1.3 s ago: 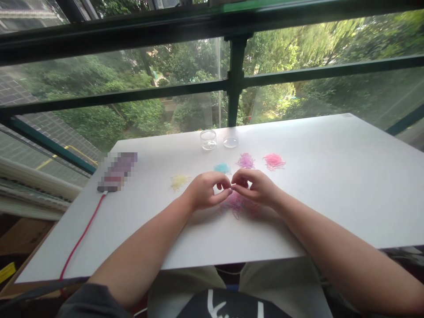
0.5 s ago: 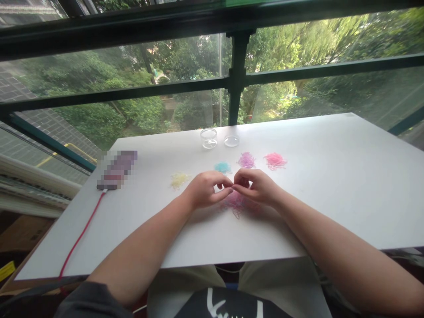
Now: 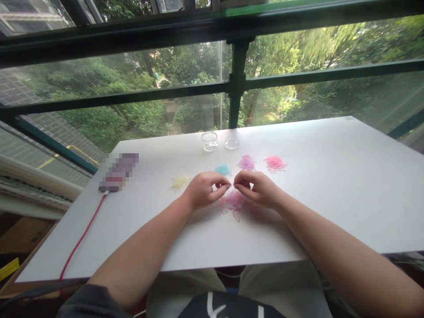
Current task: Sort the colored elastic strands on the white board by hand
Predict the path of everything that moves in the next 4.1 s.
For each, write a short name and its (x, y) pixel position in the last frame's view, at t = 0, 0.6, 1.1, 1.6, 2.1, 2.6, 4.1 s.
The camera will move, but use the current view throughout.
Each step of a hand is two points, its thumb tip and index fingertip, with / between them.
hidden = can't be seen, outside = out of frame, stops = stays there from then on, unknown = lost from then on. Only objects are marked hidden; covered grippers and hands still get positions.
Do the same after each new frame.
blue elastic strand: (231, 185) (220, 173) hidden hidden hidden hidden hidden
pink elastic strand: hidden hidden hidden hidden (244, 189) (235, 189) (233, 191)
left hand: (227, 187)/(231, 188) (218, 175)/(221, 173) (224, 187)/(227, 185) (226, 195)/(231, 194) (224, 194)/(234, 194) (230, 193)/(235, 186) (228, 192)/(229, 193)
right hand: (239, 188)/(238, 189) (245, 180)/(244, 183) (255, 188)/(248, 188) (252, 189)/(247, 191) (249, 188)/(246, 190) (240, 189)/(238, 192) (239, 195)/(239, 194)

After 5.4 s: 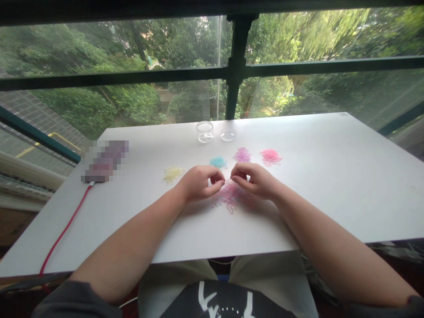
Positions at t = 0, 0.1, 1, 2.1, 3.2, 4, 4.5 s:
pink elastic strand: (228, 180) (228, 180) (225, 178) (224, 178) (253, 166) (254, 164) (277, 161)
right hand: (236, 181)/(235, 183) (236, 181)/(235, 182) (232, 187)/(229, 178) (231, 186)/(230, 180) (256, 166)/(254, 169) (259, 164)/(257, 166) (281, 163)/(278, 165)

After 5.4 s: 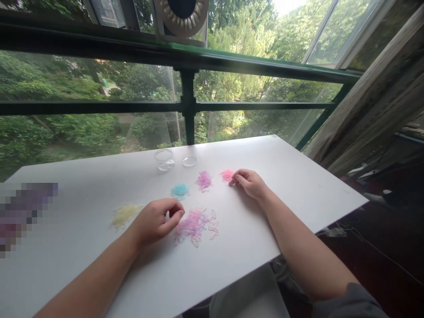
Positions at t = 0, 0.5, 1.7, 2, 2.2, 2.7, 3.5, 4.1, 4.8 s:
left hand: (181, 213)/(180, 219) (180, 214)/(181, 218) (190, 227)/(193, 212) (186, 225)/(192, 217) (185, 223)/(191, 217) (184, 222)/(187, 222) (183, 214)/(188, 215) (181, 214)/(187, 211) (186, 217)/(195, 211)
right hand: (235, 177)/(233, 180) (223, 185)/(218, 186) (213, 196)/(207, 191) (216, 194)/(210, 189) (209, 210)/(203, 207) (207, 215)/(205, 218) (204, 204)/(206, 205) (207, 207)/(202, 209) (206, 209)/(202, 212)

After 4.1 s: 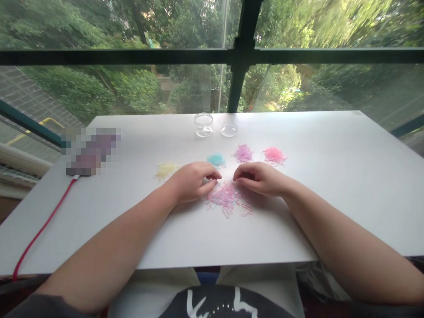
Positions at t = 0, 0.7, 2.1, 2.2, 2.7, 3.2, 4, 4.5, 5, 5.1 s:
left hand: (214, 182)/(220, 181) (219, 186)/(229, 183) (220, 184)/(221, 185) stops
right hand: (242, 183)/(236, 183) (240, 184)/(236, 186) (239, 191)/(238, 190) (237, 197)/(237, 190) (231, 187)/(230, 187) (233, 190)/(232, 184) (239, 188)/(237, 189) stops

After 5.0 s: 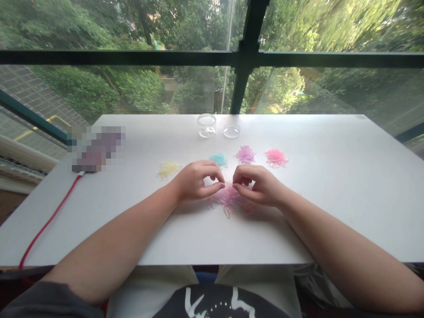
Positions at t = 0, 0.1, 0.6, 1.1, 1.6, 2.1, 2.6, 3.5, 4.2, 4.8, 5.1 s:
yellow elastic strand: (229, 185) (229, 185) (229, 184) (228, 182) (228, 183) (228, 182) (224, 179) (210, 167) (213, 167) (183, 158) (172, 162)
left hand: (223, 185)/(223, 185) (223, 185)/(223, 185) (223, 185)/(223, 185) (222, 183)/(224, 183) (221, 185)/(221, 186) (217, 185)/(218, 187) (206, 183)/(203, 185) (206, 166)/(205, 169) (210, 168)/(211, 169) (181, 158)/(182, 159) (170, 160)/(172, 161)
right hand: (240, 188)/(239, 189) (239, 189)/(238, 188) (239, 187)/(238, 188) (241, 186)/(239, 188) (242, 186)/(239, 189) (245, 184)/(243, 185) (247, 180)/(248, 183) (256, 174)/(260, 175) (252, 179)/(254, 179) (251, 179)/(253, 181) (248, 181)/(251, 183)

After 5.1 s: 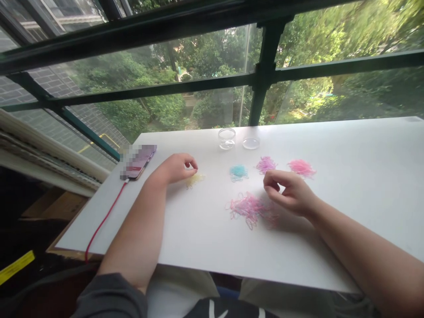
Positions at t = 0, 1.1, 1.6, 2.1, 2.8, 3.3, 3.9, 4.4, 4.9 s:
pinkish-purple elastic strand: hidden (231, 206) (229, 202) (228, 215) (249, 192) (249, 192) (250, 191) (250, 189) (251, 188)
left hand: (195, 171)/(196, 171) (228, 207)/(227, 202) (223, 202)/(225, 204) (223, 214)/(222, 215) (248, 193)/(245, 193) (246, 191)/(245, 192) (246, 191)/(247, 191) stops
right hand: (271, 192)/(274, 193) (261, 205)/(255, 199) (262, 199)/(257, 201) (261, 198)/(258, 200) (255, 199)/(253, 197) (254, 194)/(257, 200) (256, 195)/(259, 200) (255, 191)/(257, 196) (257, 190)/(258, 194)

